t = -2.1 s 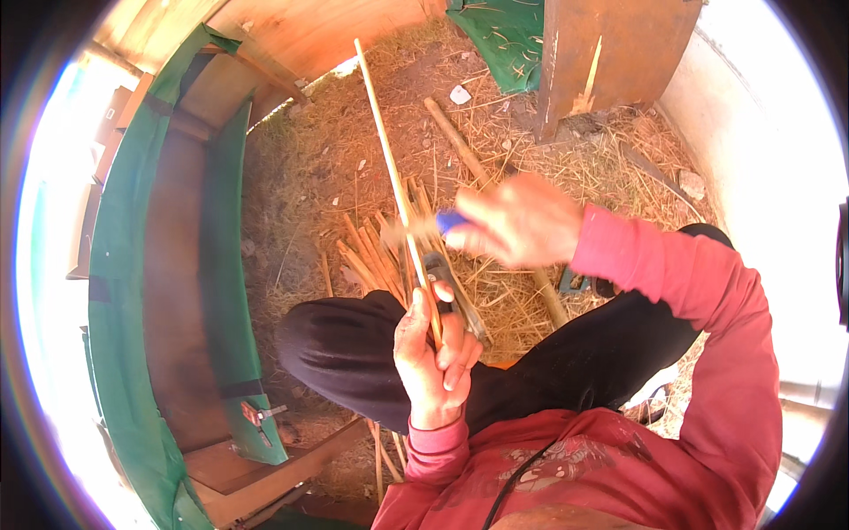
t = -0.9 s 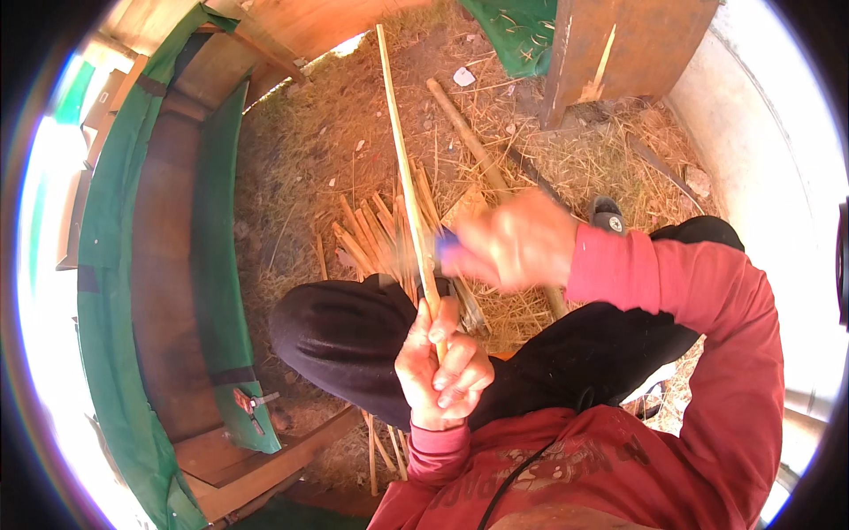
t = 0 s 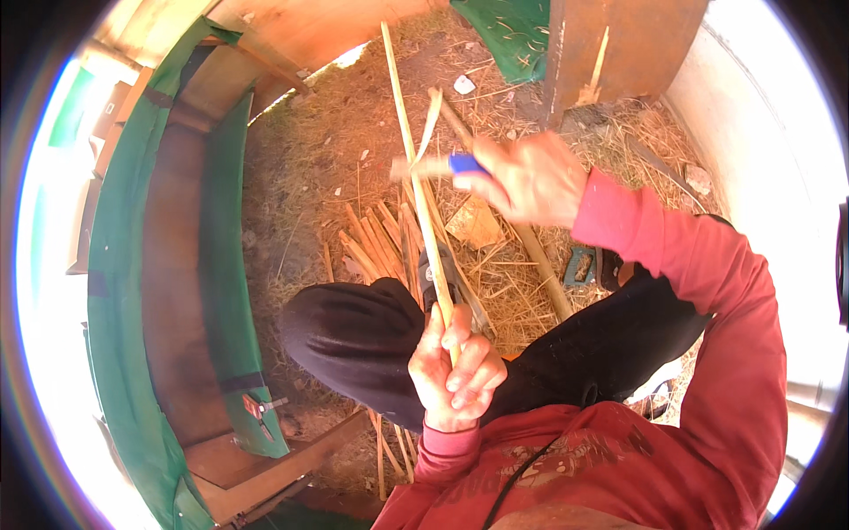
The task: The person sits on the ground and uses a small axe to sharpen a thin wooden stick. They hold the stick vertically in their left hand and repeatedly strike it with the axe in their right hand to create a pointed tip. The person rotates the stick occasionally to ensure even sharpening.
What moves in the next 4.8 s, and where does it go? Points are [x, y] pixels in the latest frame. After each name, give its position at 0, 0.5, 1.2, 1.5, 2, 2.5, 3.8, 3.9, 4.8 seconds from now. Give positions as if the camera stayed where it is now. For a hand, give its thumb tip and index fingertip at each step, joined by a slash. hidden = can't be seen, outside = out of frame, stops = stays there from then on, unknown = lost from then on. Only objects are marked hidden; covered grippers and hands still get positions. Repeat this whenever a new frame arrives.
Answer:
thin pale wooden stick: [419, 196] [454, 193] [417, 178] [403, 159] [396, 168] [399, 174] [408, 176] [409, 173] [421, 164]
knife with blue handle: [452, 164] [497, 42] [472, 164] [487, 150] [476, 219] [452, 154] [457, 239] [453, 239] [455, 198]
left hand: [430, 307]/[444, 343] [453, 337]/[466, 379] [442, 296]/[469, 309] [438, 291]/[472, 296] [432, 291]/[474, 306] [429, 291]/[458, 334] [431, 314]/[446, 371] [434, 311]/[450, 367] [443, 321]/[470, 371]
right hand: [464, 185]/[486, 161] [496, 56]/[524, 63] [486, 179]/[510, 158] [493, 174]/[498, 142] [488, 242]/[499, 211] [472, 149]/[492, 121] [481, 253]/[491, 213] [478, 252]/[489, 214] [475, 217]/[487, 179]

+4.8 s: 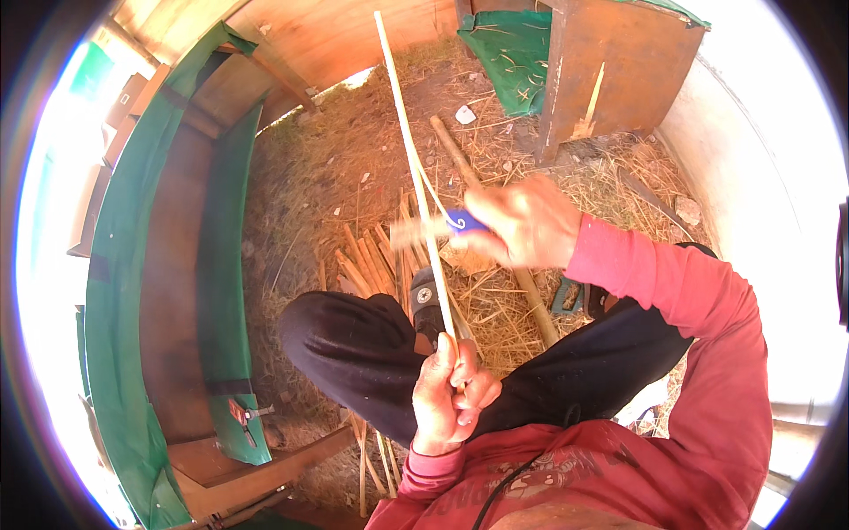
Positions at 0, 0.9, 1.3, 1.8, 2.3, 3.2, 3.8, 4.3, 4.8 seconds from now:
thin pale wooden stick: [419, 189] [431, 221] [426, 177] [445, 165] [424, 174] [507, 175] [405, 119] [424, 133] [383, 128]
knife with blue handle: [448, 223] [517, 62] [465, 179] [467, 186] [477, 195] [549, 53] [471, 146] [441, 192] [551, 32]
left hand: [432, 334]/[455, 382] [439, 369]/[455, 405] [454, 322]/[482, 351] [473, 316]/[496, 346] [460, 314]/[486, 342] [501, 321]/[497, 313] [406, 219]/[440, 244] [418, 215]/[438, 254] [395, 226]/[428, 260]
right hand: [465, 241]/[479, 206] [516, 69]/[542, 86] [458, 224]/[475, 229] [461, 224]/[474, 233] [467, 218]/[485, 214] [524, 72]/[530, 94] [474, 167]/[480, 150] [455, 200]/[463, 178] [541, 36]/[554, 45]

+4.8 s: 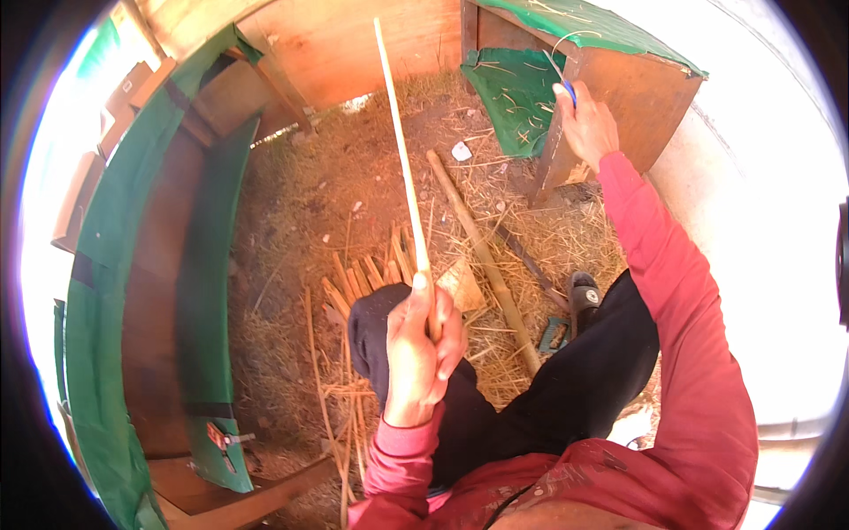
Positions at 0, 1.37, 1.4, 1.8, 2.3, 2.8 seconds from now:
thin pale wooden stick: [407, 175] [397, 173] [400, 172] [411, 170] [361, 177] [362, 142]
knife with blue handle: [564, 83] [434, 232] [431, 235] [435, 147] [409, 218] [483, 80]
left hand: [414, 277]/[445, 312] [407, 287]/[432, 290] [408, 287]/[433, 290] [398, 293]/[421, 309] [377, 308]/[415, 313] [390, 321]/[425, 316]
right hand: [554, 87]/[564, 97] [440, 248]/[457, 221] [437, 256]/[454, 228] [438, 167]/[463, 148] [417, 240]/[441, 216] [476, 87]/[494, 95]

